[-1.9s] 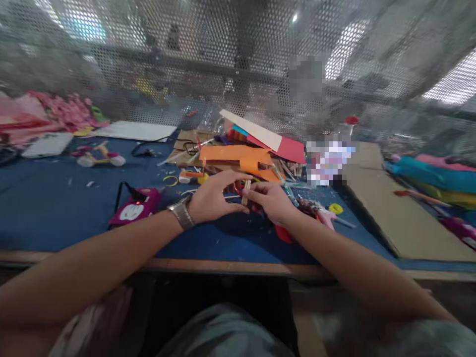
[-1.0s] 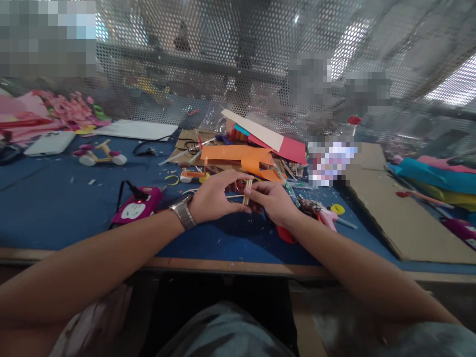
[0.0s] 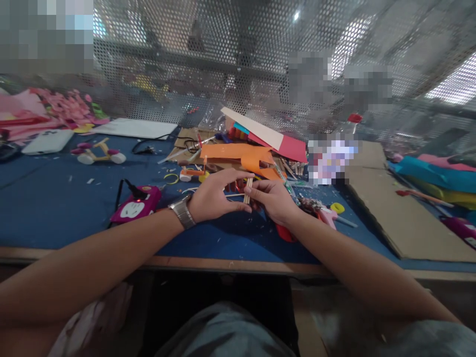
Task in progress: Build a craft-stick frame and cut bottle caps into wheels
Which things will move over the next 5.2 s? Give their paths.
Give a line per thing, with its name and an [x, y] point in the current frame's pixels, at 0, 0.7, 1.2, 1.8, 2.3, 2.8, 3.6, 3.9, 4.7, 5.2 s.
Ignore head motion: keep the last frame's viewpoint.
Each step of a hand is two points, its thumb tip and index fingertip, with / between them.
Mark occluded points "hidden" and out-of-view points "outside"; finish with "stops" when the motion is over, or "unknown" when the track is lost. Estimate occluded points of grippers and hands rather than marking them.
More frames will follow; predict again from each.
pink hot glue gun: [321, 212] [321, 212] [321, 212] [321, 212] [321, 212] [320, 216] [362, 184] [365, 161] [295, 155] [292, 150]
right hand: [241, 188]/[245, 197] [241, 189]/[245, 198] [240, 189]/[248, 200] [243, 186]/[247, 192] [250, 164]/[249, 168] [317, 214]/[334, 218] [352, 197]/[373, 190] [355, 182]/[373, 183] [292, 175]/[314, 170] [288, 174]/[294, 172]

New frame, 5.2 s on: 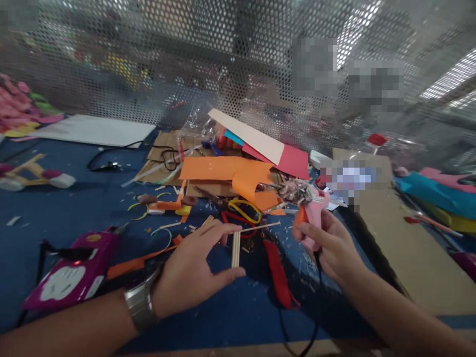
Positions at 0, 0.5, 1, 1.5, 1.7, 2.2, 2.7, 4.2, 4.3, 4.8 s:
pink hot glue gun: [307, 203] [302, 237] [296, 247] [298, 249] [301, 241] [300, 242] [299, 241] [303, 231] stops
bunch of short wooden sticks: [236, 249] [227, 255] [234, 253] [236, 249] [232, 241] [232, 252] [232, 252] [236, 264] stops
left hand: [242, 267]/[242, 230] [241, 281]/[234, 228] [248, 292]/[246, 233] [247, 280]/[243, 231] [241, 265]/[238, 225] [240, 291]/[242, 229] [242, 292]/[241, 229] [243, 322]/[250, 241] stops
right hand: [295, 222]/[302, 214] [288, 246]/[287, 239] [289, 257]/[285, 255] [293, 257]/[287, 255] [290, 253]/[281, 243] [292, 251]/[283, 243] [289, 255]/[279, 245] [291, 248]/[293, 249] [291, 248]/[293, 248] [291, 248]/[295, 252]

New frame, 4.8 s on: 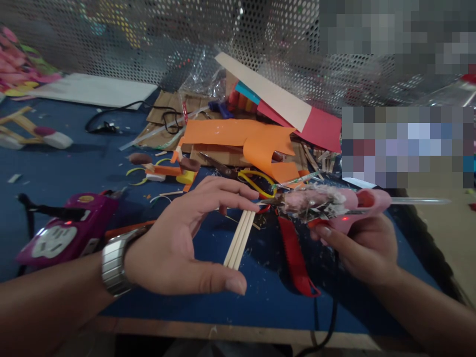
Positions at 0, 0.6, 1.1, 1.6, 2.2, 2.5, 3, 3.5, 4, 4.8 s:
pink hot glue gun: [335, 204] [336, 204] [339, 202] [337, 203] [334, 205] [328, 207] stops
bunch of short wooden sticks: [239, 240] [241, 241] [243, 242] [237, 209] [242, 243] stops
left hand: [247, 310]/[260, 211] [248, 302]/[263, 214] [247, 299]/[262, 216] [247, 243]/[243, 188] [247, 268]/[250, 228] [246, 271]/[250, 227] [254, 267]/[250, 213] [248, 269]/[245, 221] [246, 269]/[249, 225] [249, 266]/[245, 223]

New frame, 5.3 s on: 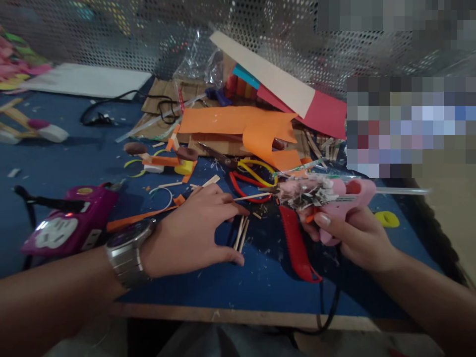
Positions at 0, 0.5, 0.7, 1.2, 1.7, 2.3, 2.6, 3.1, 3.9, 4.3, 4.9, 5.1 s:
pink hot glue gun: [327, 197] [329, 197] [333, 199] [333, 200] [333, 200] [329, 213] [330, 222] [329, 235] [331, 239] stops
short wooden stick: hidden hidden hidden [237, 237] [237, 237] [246, 211] [246, 211] [249, 220] stops
left hand: [245, 263]/[248, 217] [242, 265]/[244, 221] [249, 266]/[247, 219] [241, 268]/[250, 216] [238, 257]/[244, 222] [255, 237]/[247, 188] [260, 243]/[246, 189] [263, 257]/[250, 195] [266, 268]/[250, 199] stops
right hand: [313, 215]/[317, 234] [314, 214]/[309, 227] [315, 215]/[306, 223] [313, 215]/[305, 226] [316, 215]/[315, 230] [306, 232]/[295, 227] [304, 245]/[286, 226] [305, 263]/[285, 242] [301, 265]/[278, 247] stops

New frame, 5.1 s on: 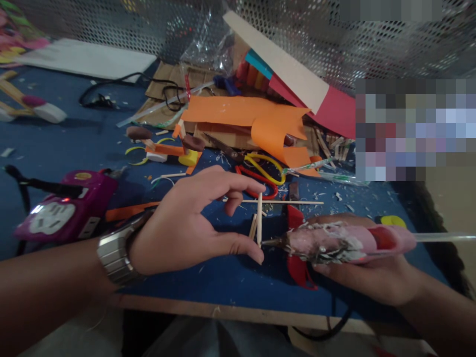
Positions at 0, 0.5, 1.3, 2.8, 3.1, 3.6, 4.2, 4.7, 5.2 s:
pink hot glue gun: [347, 243] [347, 241] [349, 240] [353, 233] [355, 231] [357, 229] [356, 225] [356, 225] [355, 229]
short wooden stick: [260, 220] [261, 223] [262, 230] [265, 240] [265, 243] [266, 243] [267, 241] stops
left hand: [276, 267]/[262, 195] [273, 267]/[263, 198] [275, 278]/[268, 202] [275, 291]/[273, 211] [275, 290]/[276, 211] [275, 282]/[282, 214] [274, 283]/[283, 212] [273, 276]/[282, 212] [273, 277]/[281, 210]
right hand: [310, 266]/[289, 244] [308, 266]/[295, 242] [310, 263]/[298, 240] [311, 258]/[303, 232] [311, 256]/[304, 229] [312, 253]/[300, 228] [312, 247]/[304, 221] [311, 248]/[302, 222] [313, 253]/[303, 226]

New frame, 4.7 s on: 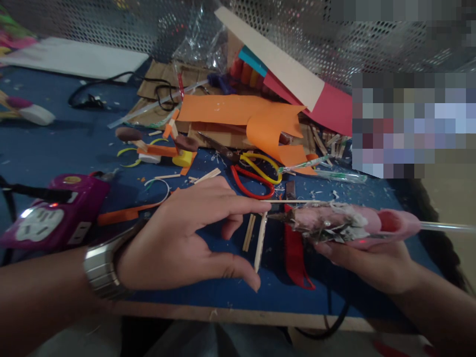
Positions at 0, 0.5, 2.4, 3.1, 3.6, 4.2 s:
pink hot glue gun: [352, 224] [351, 228] [361, 218] [360, 219] [360, 219] [362, 215]
bunch of short wooden sticks: [248, 233] [248, 233] [248, 233] [248, 233] [248, 233] [262, 227]
short wooden stick: [260, 242] [260, 240] [243, 231] [244, 230] [245, 229] [249, 227]
left hand: [269, 278]/[277, 213] [269, 279]/[275, 211] [241, 253]/[248, 210] [241, 245]/[243, 216] [244, 248]/[247, 216] [249, 243]/[254, 210]
right hand: [308, 248]/[297, 223] [310, 253]/[299, 227] [312, 239]/[309, 214] [307, 240]/[305, 211] [309, 239]/[306, 213] [309, 233]/[305, 213]

